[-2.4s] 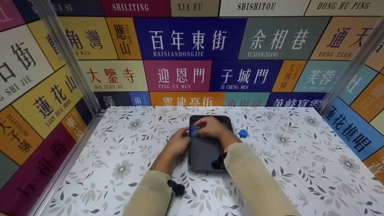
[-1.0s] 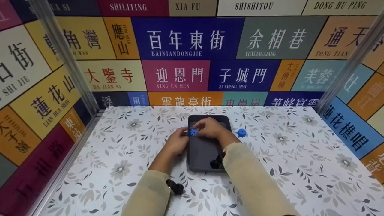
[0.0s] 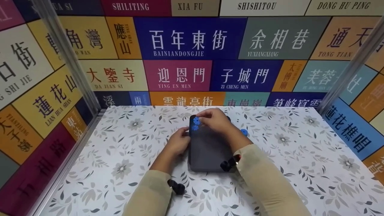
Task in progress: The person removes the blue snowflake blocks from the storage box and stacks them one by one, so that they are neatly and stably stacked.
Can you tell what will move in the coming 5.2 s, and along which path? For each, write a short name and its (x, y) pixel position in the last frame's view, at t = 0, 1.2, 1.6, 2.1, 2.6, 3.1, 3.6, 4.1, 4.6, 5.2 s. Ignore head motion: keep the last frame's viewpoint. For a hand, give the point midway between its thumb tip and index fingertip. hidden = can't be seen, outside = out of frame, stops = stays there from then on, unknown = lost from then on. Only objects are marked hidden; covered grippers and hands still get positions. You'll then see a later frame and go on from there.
blue snowflake block: (196, 121) (243, 129) stops
right hand: (202, 115) (250, 124) (250, 125) (251, 125) (244, 118) (222, 113) (205, 106) (206, 112) (202, 118) (200, 123)

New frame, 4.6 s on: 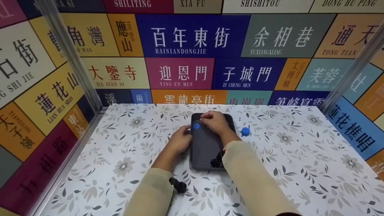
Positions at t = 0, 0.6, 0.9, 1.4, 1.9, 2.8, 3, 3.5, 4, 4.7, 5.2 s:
blue snowflake block: (196, 126) (196, 126) (196, 127) (199, 126) (199, 121) (212, 109) (227, 111) (247, 125) (246, 129) stops
right hand: (204, 116) (202, 121) (201, 122) (203, 122) (205, 117) (218, 105) (233, 107) (254, 121) (253, 124) stops

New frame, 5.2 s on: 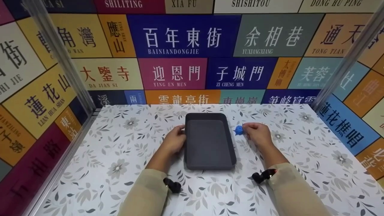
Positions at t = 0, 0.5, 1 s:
right hand: (247, 123) (243, 119) (235, 118)

